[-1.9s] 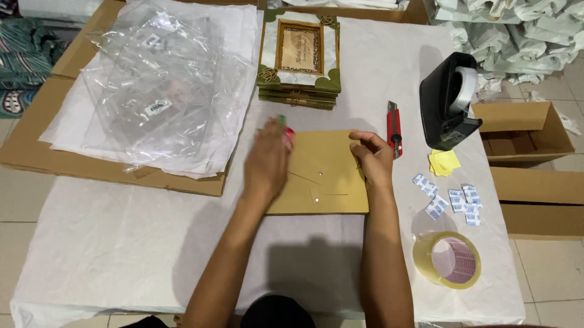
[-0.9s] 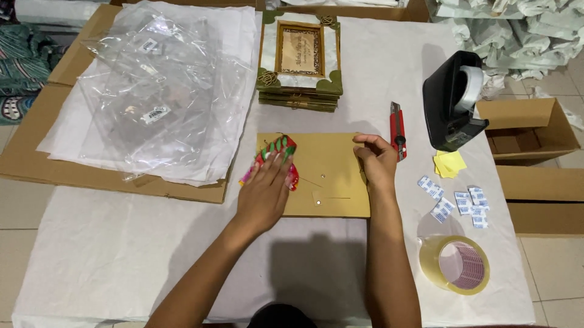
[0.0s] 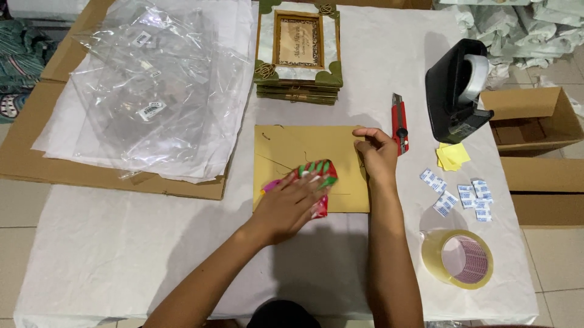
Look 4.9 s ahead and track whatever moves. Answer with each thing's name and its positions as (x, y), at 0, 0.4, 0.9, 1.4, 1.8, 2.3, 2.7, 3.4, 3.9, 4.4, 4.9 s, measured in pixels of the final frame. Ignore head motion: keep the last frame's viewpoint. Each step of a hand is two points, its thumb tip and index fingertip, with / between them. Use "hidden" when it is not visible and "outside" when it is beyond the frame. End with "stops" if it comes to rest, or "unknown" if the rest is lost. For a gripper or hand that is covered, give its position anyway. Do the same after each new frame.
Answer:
red and green patterned cloth: (310, 182) (281, 159) (266, 150) (315, 182) (295, 166) (270, 151) (283, 155) (288, 159) (269, 149) (304, 172) (289, 161)
left hand: (318, 210)/(330, 188) (293, 183)/(297, 157) (273, 169)/(275, 144) (316, 211)/(330, 192) (304, 193)/(314, 172) (282, 175)/(288, 151) (293, 174)/(296, 155) (293, 187)/(302, 162) (278, 171)/(283, 148) (308, 191)/(318, 168) (298, 185)/(303, 161)

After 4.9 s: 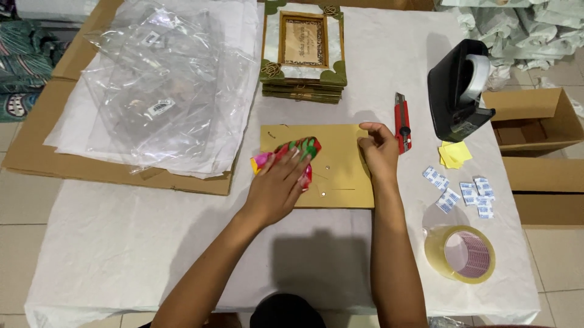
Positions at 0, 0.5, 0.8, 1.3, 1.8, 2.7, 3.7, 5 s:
red and green patterned cloth: (295, 157) (269, 155) (267, 156) (269, 157) (271, 156) (270, 161) (271, 162) (272, 154)
left hand: (304, 181)/(309, 158) (283, 175)/(281, 154) (282, 176)/(279, 155) (283, 175)/(280, 156) (283, 175)/(281, 156) (281, 178)/(282, 161) (280, 178)/(282, 162) (278, 175)/(282, 156)
right hand: (361, 141)/(361, 126) (353, 143)/(357, 126) (345, 164)/(350, 140) (348, 253)/(354, 225) (374, 284)/(358, 233) (343, 255)/(356, 234) (343, 251)/(354, 233) unknown

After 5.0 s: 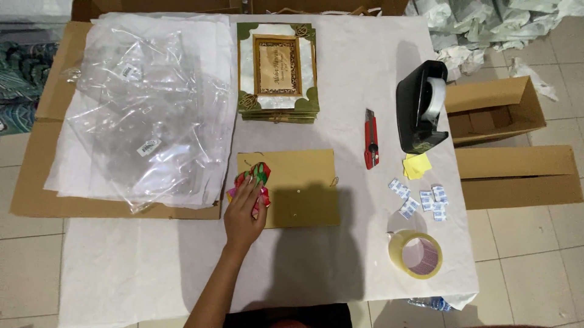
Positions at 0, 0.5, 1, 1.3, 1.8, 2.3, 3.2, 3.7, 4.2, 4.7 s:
red and green patterned cloth: (254, 180) (250, 182) (248, 200) (247, 203) (251, 235) (256, 236) (314, 242) (295, 235) (329, 239) (280, 217)
green and white picture frame: (287, 189) (287, 189) (287, 189) (287, 189) (287, 225) (288, 229) (293, 228) stops
left hand: (260, 198)/(263, 182) (256, 200)/(260, 184) (253, 215)/(258, 200) (255, 219)/(257, 203) (259, 251)/(260, 235) (255, 257)/(239, 236) (282, 276)/(254, 229) (281, 272)/(260, 234) stops

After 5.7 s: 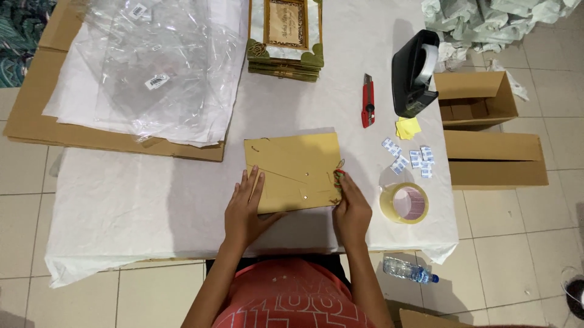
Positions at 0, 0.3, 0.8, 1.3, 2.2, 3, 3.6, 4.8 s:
red and green patterned cloth: (339, 179) (296, 163) (307, 142) (319, 140) (268, 151) (332, 143) (288, 167) (285, 177)
right hand: (344, 193)/(339, 174) (298, 174)/(297, 157) (299, 158)/(307, 137) (310, 149)/(323, 129) (266, 168)/(268, 143) (336, 158)/(335, 138) (288, 185)/(291, 161) (264, 202)/(267, 176)

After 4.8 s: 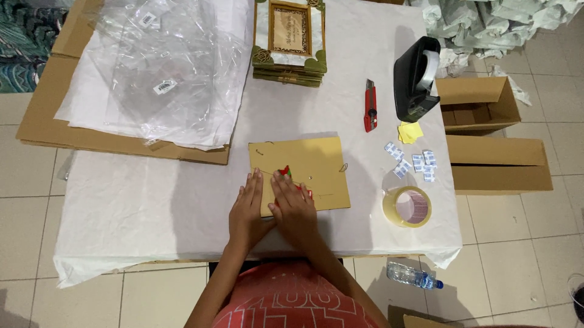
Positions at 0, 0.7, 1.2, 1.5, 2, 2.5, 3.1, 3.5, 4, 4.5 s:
red and green patterned cloth: (288, 180) (319, 183) (325, 176) (302, 182) (285, 196) (290, 184) (346, 183) (326, 154) (363, 159) (374, 124)
green and white picture frame: (298, 176) (298, 176) (297, 176) (298, 176) (298, 176) (297, 176) (297, 176) (297, 176) (310, 165) (337, 99)
red utility knife: (370, 106) (370, 106) (370, 106) (370, 106) (370, 106) (370, 106) (370, 106) (370, 106) (370, 106) (372, 119)
left hand: (279, 218)/(261, 174) (287, 219)/(261, 174) (289, 219)/(256, 172) (290, 217)/(251, 172) (270, 209)/(251, 174) (289, 217)/(265, 176) (289, 220)/(265, 176) (288, 219)/(265, 175) (294, 202)/(273, 176) (292, 102)/(298, 135)
right hand: (268, 204)/(271, 179) (312, 199)/(317, 177) (329, 185)/(324, 170) (301, 194)/(294, 176) (267, 210)/(253, 198) (304, 195)/(294, 182) (359, 189)/(350, 180) (323, 173)/(329, 154) (365, 164)/(365, 152) (370, 120)/(378, 109)

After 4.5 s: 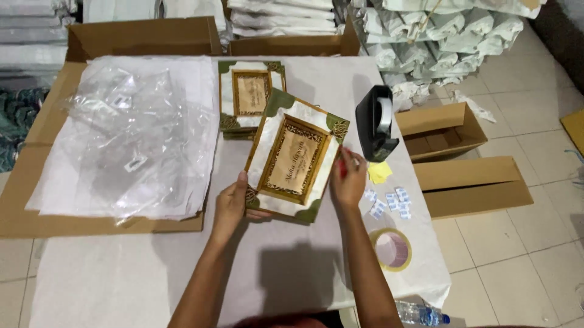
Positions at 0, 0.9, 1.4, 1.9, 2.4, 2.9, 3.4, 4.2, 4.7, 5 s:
red and green patterned cloth: (342, 168) (343, 211) (345, 211) (346, 212) (344, 214) (342, 213) (336, 208) (285, 206) (269, 250) (271, 246)
green and white picture frame: (295, 159) (326, 120) stops
green and white picture frame: (250, 93) (250, 93) (250, 93) (253, 92) (256, 97) (260, 109) (269, 220) (262, 224) (264, 222) (264, 219)
red utility knife: (337, 165) (344, 189) (345, 188) (345, 188) (344, 191) (343, 195) (338, 196) (337, 207) stops
left hand: (250, 170)/(262, 197) (299, 125)/(302, 138) (310, 142)/(296, 133) (231, 116)/(219, 125) (232, 120)/(224, 128) (233, 146)/(227, 150) (220, 253)/(220, 251) (250, 274)/(212, 239) (252, 276)/(216, 240) (254, 271)/(217, 239)
right hand: (338, 164)/(344, 153) (338, 219)/(336, 204) (337, 216)/(336, 203) (337, 218)/(336, 204) (337, 217)/(335, 203) (337, 220)/(334, 207) (341, 219)/(332, 207) (279, 228)/(285, 204) (264, 280)/(266, 253) (263, 273)/(267, 247)

